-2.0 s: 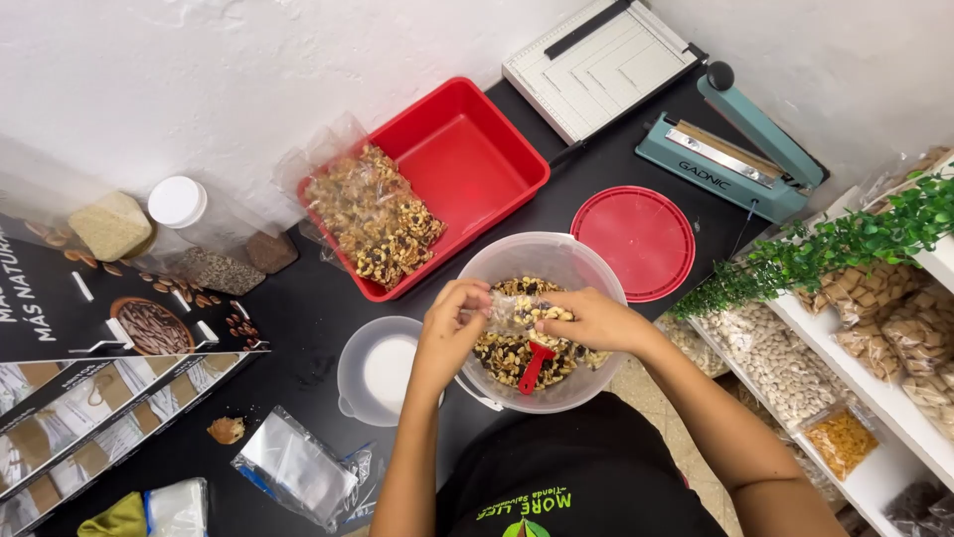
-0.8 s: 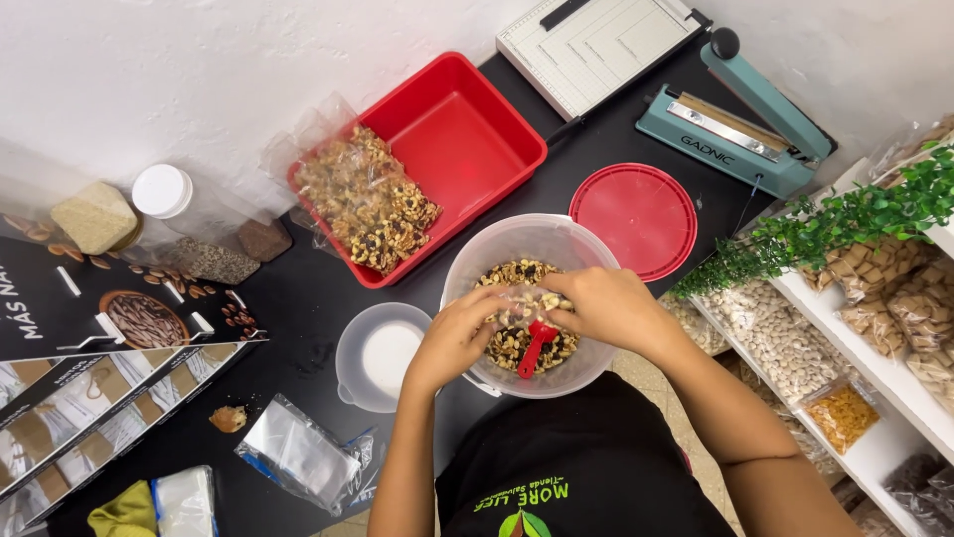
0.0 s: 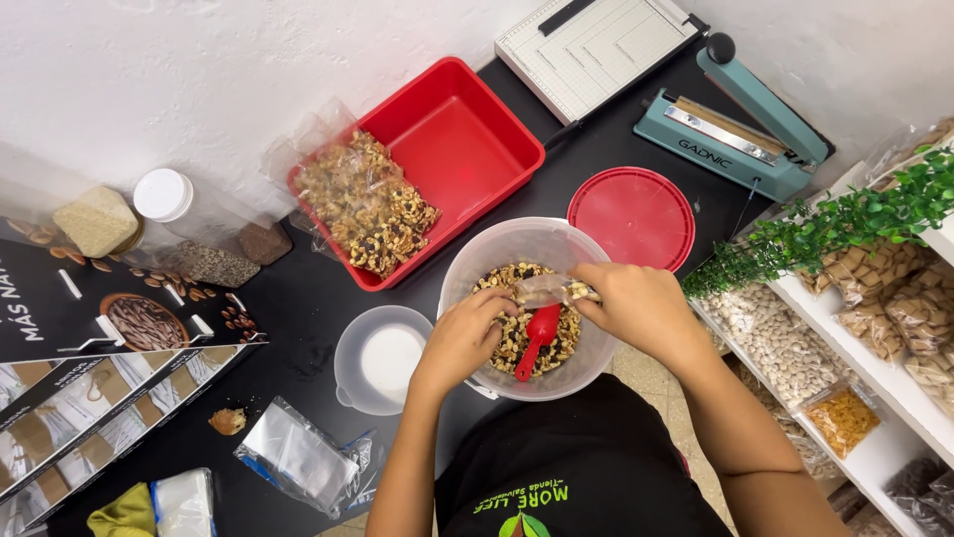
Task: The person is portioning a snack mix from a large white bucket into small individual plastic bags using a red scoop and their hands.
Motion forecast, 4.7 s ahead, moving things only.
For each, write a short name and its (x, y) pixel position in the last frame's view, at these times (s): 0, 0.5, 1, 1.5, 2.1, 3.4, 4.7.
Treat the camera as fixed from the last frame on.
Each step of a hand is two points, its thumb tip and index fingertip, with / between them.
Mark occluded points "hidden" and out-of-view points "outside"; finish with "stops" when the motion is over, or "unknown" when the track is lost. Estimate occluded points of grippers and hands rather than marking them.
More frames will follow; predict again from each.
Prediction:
small clear plastic bag of snack mix: (560, 289) (579, 282) (487, 328) (370, 358) (391, 357) (384, 369) (392, 358)
left hand: (497, 328)/(513, 317) (511, 327)/(509, 289) (492, 303)/(503, 293) (339, 331)/(345, 322) (376, 344)/(378, 329) outside/(394, 533) (389, 328)/(357, 299)
right hand: (581, 307)/(577, 285) (579, 313)/(576, 273) (487, 370)/(471, 299) (549, 331)/(538, 308) (551, 326)/(543, 306) (548, 324)/(543, 315) (549, 321)/(546, 302)

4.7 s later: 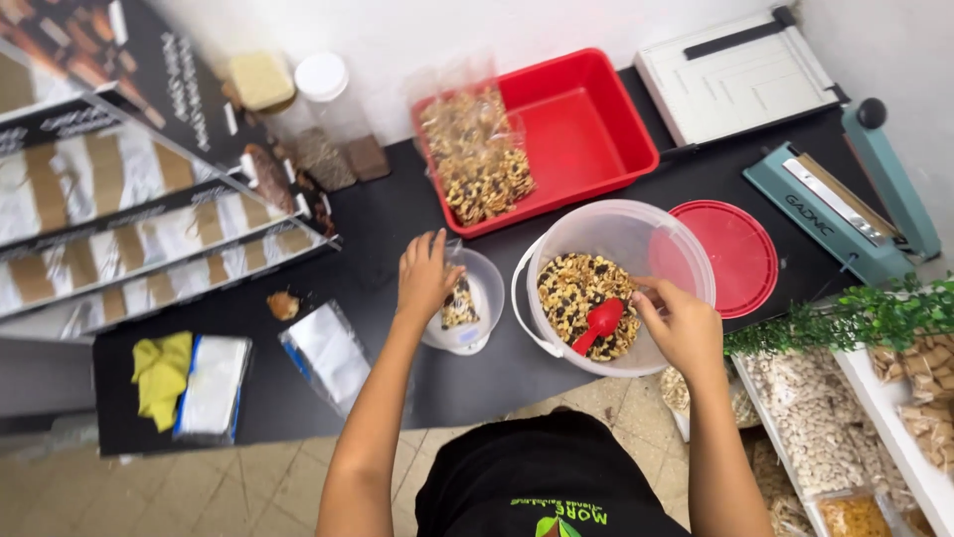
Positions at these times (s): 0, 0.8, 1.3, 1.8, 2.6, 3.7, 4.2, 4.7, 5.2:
small clear plastic bag of snack mix: (456, 294) (496, 184) (501, 144) (498, 155) stops
small clear plastic bag: hidden hidden hidden hidden (337, 356) (432, 356) (479, 380) (581, 329) (605, 314)
large translucent white bucket: (617, 286) (614, 270) (619, 260) (616, 266) (610, 277) stops
left hand: (461, 267)/(443, 230) (471, 171)/(480, 164) (513, 155)/(516, 148) (333, 228)/(316, 192) (382, 397)/(354, 372) (424, 375)/(423, 366) (436, 375)/(421, 380) (506, 336)/(510, 334) (543, 311)/(540, 326)
right hand: (631, 298)/(632, 283) (648, 296)/(640, 299) (655, 282)/(647, 285) (645, 281)/(638, 285) (571, 308)/(547, 293) (454, 419)/(442, 325) (547, 385)/(539, 399) (646, 338)/(640, 320) (684, 313)/(677, 313)

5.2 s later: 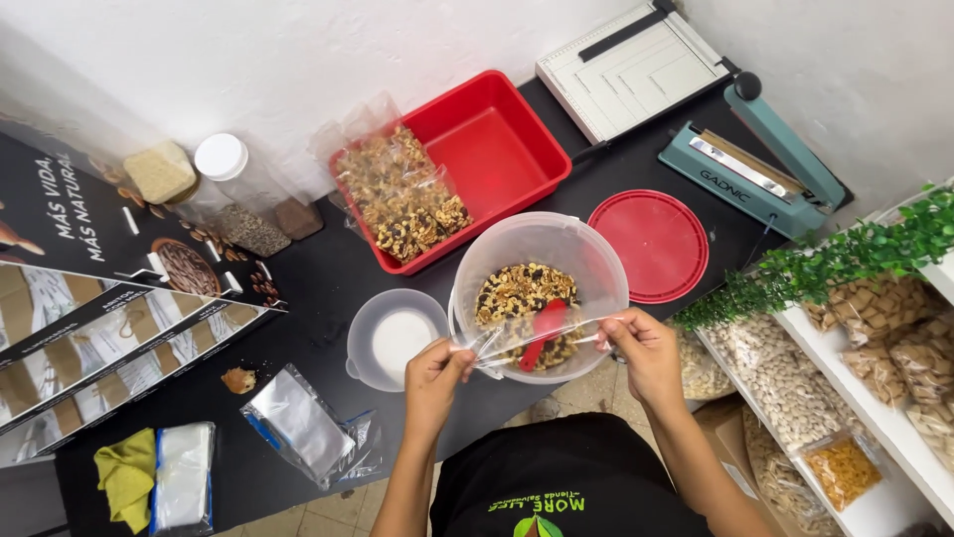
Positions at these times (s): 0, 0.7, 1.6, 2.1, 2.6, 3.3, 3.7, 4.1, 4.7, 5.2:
small clear plastic bag: (534, 337) (532, 307) (539, 320) (548, 355) (545, 325) (549, 331) (567, 322) (543, 319) (552, 319) (533, 325)
left hand: (471, 348)/(473, 363) (469, 335)/(469, 326) (541, 361)/(527, 370) (534, 360)/(537, 353) (538, 358)/(542, 362) (553, 378)/(551, 369) (541, 361)/(542, 347) (528, 336)/(536, 315) (540, 338)/(544, 325) (496, 323)/(510, 321)
right hand: (608, 320)/(603, 320) (616, 307)/(613, 304) (533, 370)/(533, 354) (562, 351)/(553, 345) (556, 380)/(555, 356) (557, 347)/(557, 324) (560, 348)/(560, 330) (557, 314)/(554, 304) (560, 305)/(555, 295) (553, 323)/(550, 327)

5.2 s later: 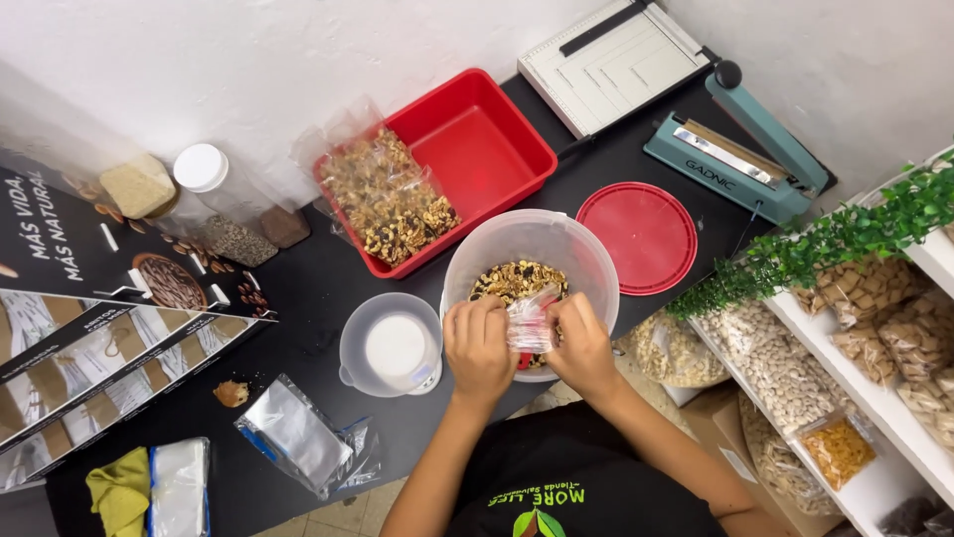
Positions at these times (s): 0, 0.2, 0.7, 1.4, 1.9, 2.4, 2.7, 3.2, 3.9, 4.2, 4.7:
left hand: (492, 323)/(506, 320) (511, 318)/(516, 313) (494, 313)/(504, 319) (500, 322)/(508, 307) (501, 315)/(509, 302) (501, 317)/(505, 312) (502, 312)/(499, 314) (532, 318)/(521, 321) (514, 328)/(506, 341) (521, 332)/(514, 341) (508, 313)/(510, 310)
right hand: (549, 320)/(547, 325) (532, 316)/(534, 316) (537, 330)/(535, 334) (531, 322)/(532, 327) (530, 326)/(524, 325) (529, 317)/(528, 300) (521, 323)/(519, 294) (542, 303)/(543, 297) (540, 317)/(544, 324) (534, 312)/(547, 322) (548, 320)/(541, 303)

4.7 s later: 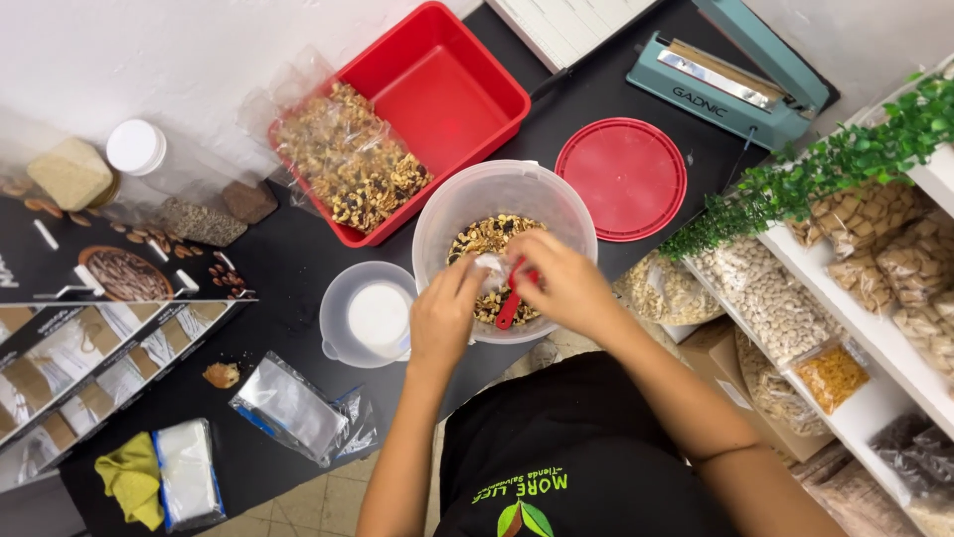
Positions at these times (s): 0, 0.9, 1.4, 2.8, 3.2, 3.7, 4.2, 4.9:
small clear plastic bag: (490, 272) (523, 267) (560, 303) (556, 332) (552, 328) hidden hidden hidden
red plastic scoop: (516, 295) (516, 295) (559, 276) hidden (557, 286) (555, 248) (541, 262) (524, 279)
large translucent white bucket: (504, 251) (553, 284) (577, 298) (560, 290) (556, 291) (546, 295) (551, 297) (539, 291)
left hand: (479, 278)/(480, 275) (509, 283)/(517, 260) (543, 313)/(555, 312) (564, 335)/(565, 349) (565, 326)/(554, 346) (530, 330)/(523, 340) (541, 336)/(533, 354) (528, 328)/(528, 334)
right hand: (520, 282)/(511, 265) (564, 340)/(568, 337) (533, 358)/(547, 340) (579, 309)/(571, 304) (561, 305)/(552, 285) (555, 269)/(553, 229) (549, 270)/(550, 270) (528, 290)/(523, 286)

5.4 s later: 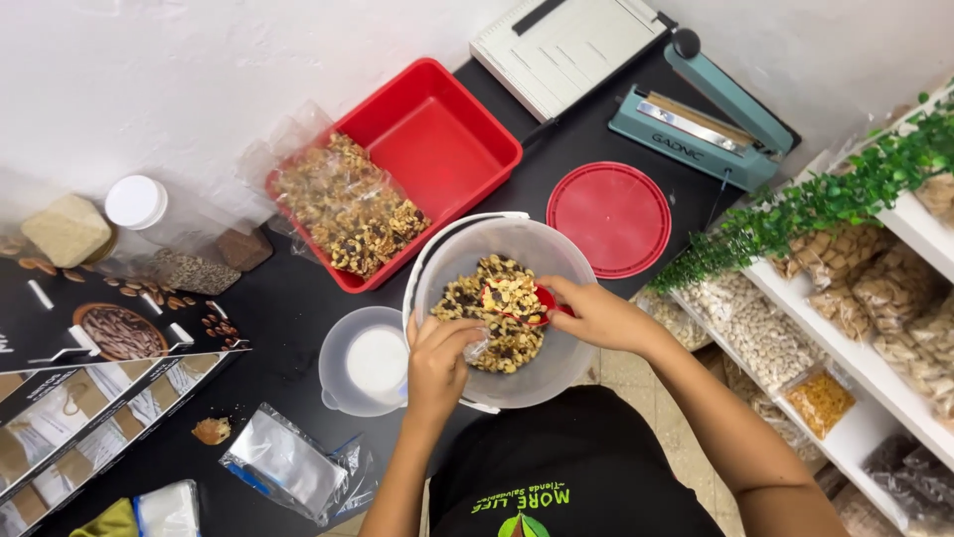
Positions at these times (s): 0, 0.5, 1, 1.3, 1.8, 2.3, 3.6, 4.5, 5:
small clear plastic bag: (477, 346) (480, 323) (500, 316) (504, 318) (508, 315) (507, 319) (499, 308) (443, 291) (505, 338)
red plastic scoop: (525, 300) (551, 310) (542, 316) (537, 316) (532, 316) (530, 318) (555, 304) (549, 330) (585, 353)
large translucent white bucket: (504, 310) (503, 309) (503, 310) (503, 310) (503, 310) (503, 310) (503, 310) (510, 309) (546, 345)
left hand: (463, 338)/(483, 341) (464, 334)/(479, 320) (494, 329)/(503, 302) (494, 333)/(507, 304) (502, 332)/(510, 301) (505, 337)/(511, 305) (480, 317)/(499, 305) (437, 286)/(428, 281) (498, 336)/(479, 319)
right hand: (549, 316)/(531, 285) (579, 334)/(561, 296) (567, 338)/(553, 302) (564, 337)/(553, 307) (560, 316)/(558, 319) (561, 304)/(559, 312) (592, 299)/(583, 304) (564, 348)/(570, 318) (606, 356)/(607, 362)

